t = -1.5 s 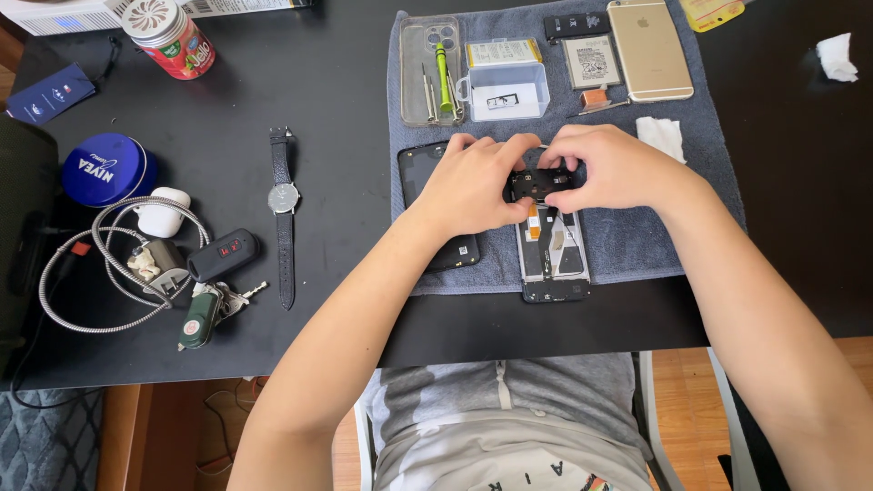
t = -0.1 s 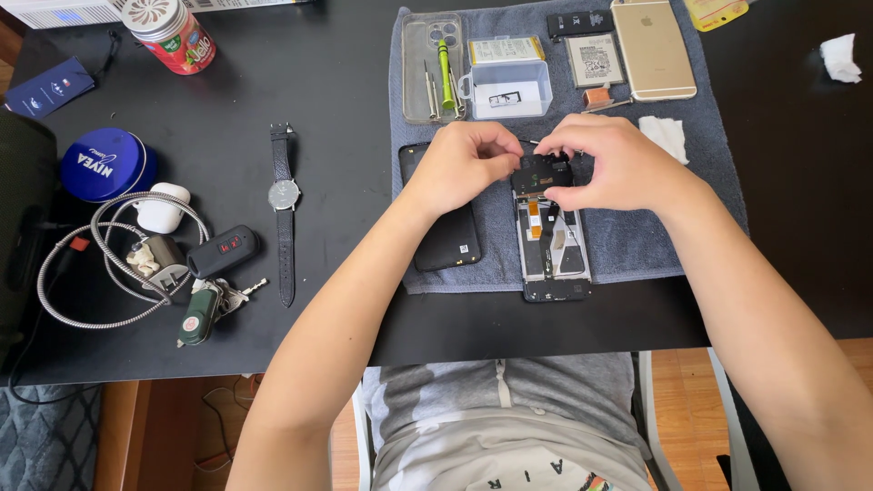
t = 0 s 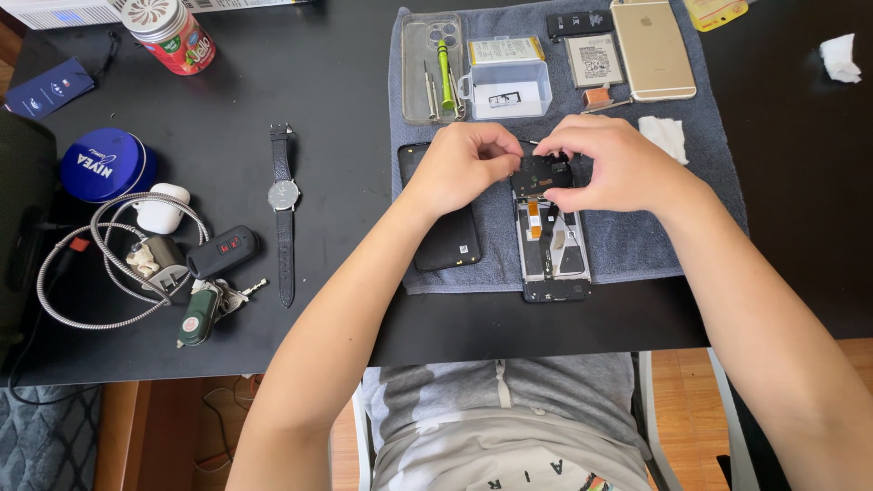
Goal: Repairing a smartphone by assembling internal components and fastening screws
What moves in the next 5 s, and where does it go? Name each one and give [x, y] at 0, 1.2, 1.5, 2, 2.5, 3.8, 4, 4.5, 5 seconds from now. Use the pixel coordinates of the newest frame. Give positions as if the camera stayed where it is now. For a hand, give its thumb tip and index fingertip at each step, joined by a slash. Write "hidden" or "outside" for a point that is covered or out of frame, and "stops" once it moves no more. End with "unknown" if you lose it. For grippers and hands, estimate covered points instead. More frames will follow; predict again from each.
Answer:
black plastic motherboard cover: [542, 173] [539, 178] [541, 176] [547, 150] [547, 144] stops
left hand: [511, 162]/[522, 157] [479, 81]/[498, 73] [490, 71]/[498, 51] [509, 136]/[515, 108] [517, 166]/[531, 127] [517, 164]/[523, 150] stops
right hand: [551, 196]/[543, 161] [549, 197]/[535, 162] [551, 197]/[537, 160] [549, 171]/[548, 131] [551, 166]/[552, 130] [552, 162]/[557, 128] stops

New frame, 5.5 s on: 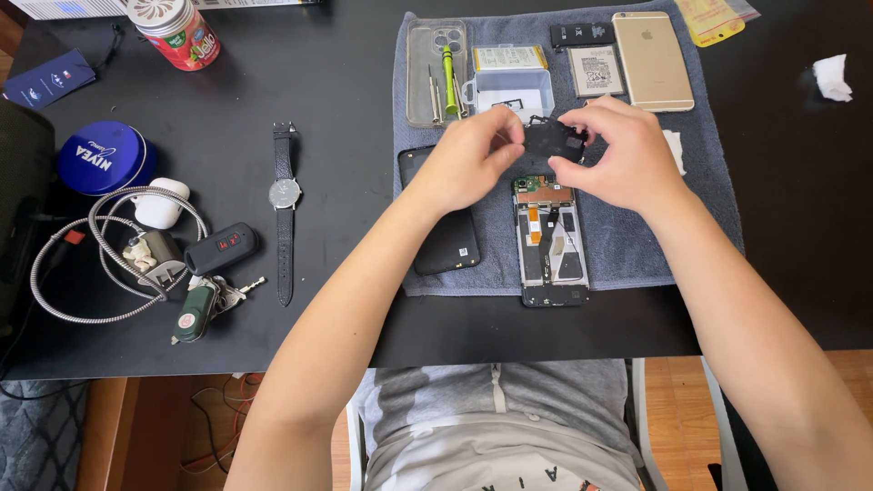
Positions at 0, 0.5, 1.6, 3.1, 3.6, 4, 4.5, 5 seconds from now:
black plastic motherboard cover: [552, 140] [551, 145] [550, 149] [536, 124] [536, 123] [500, 97] [451, 68] [477, 89]
left hand: [516, 149]/[520, 144] [484, 93]/[489, 96] [523, 131]/[539, 126] [531, 143]/[536, 113] [526, 144]/[537, 117] [492, 111]/[499, 86] [445, 86]/[450, 58] [470, 100]/[479, 73]
right hand: [554, 157]/[564, 125] [555, 172]/[553, 137] [548, 168]/[546, 127] [547, 144]/[542, 143] [546, 143]/[547, 153] [565, 127]/[565, 128] [533, 87]/[532, 90] [519, 118]/[515, 78]

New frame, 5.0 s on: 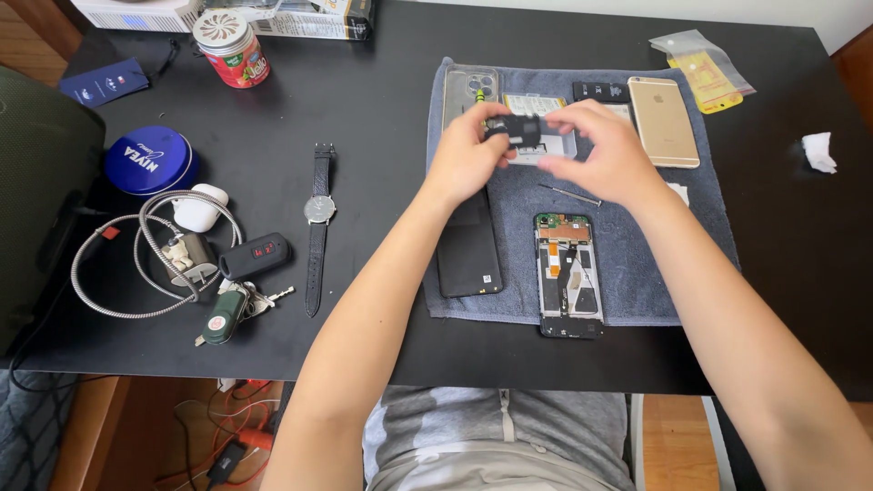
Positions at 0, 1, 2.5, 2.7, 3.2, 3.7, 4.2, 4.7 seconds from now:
black plastic motherboard cover: [513, 131] [549, 138] stops
opened smartphone with exposed internals: [569, 274] [569, 274] [561, 253] stops
thin screwdriver with black handle: [574, 195] [574, 195] [590, 195] [592, 188] stops
left hand: [504, 139]/[513, 117] [500, 147]/[506, 119] [548, 221]/[552, 199] [541, 220]/[542, 200] [534, 224]/[534, 223] [531, 223]/[541, 222] stops
right hand: [546, 160]/[547, 124] [569, 162]/[571, 127] [599, 204]/[598, 198] [604, 191]/[601, 192] [606, 194]/[604, 185] [579, 229]/[577, 220] stops

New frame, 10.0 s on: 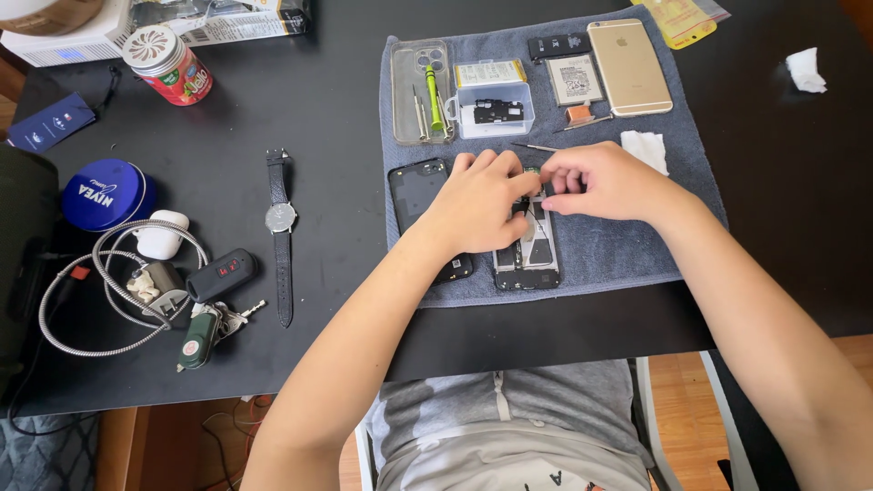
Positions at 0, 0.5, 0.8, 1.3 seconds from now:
left hand: [517, 221]/[526, 199] [523, 206]/[529, 198] stops

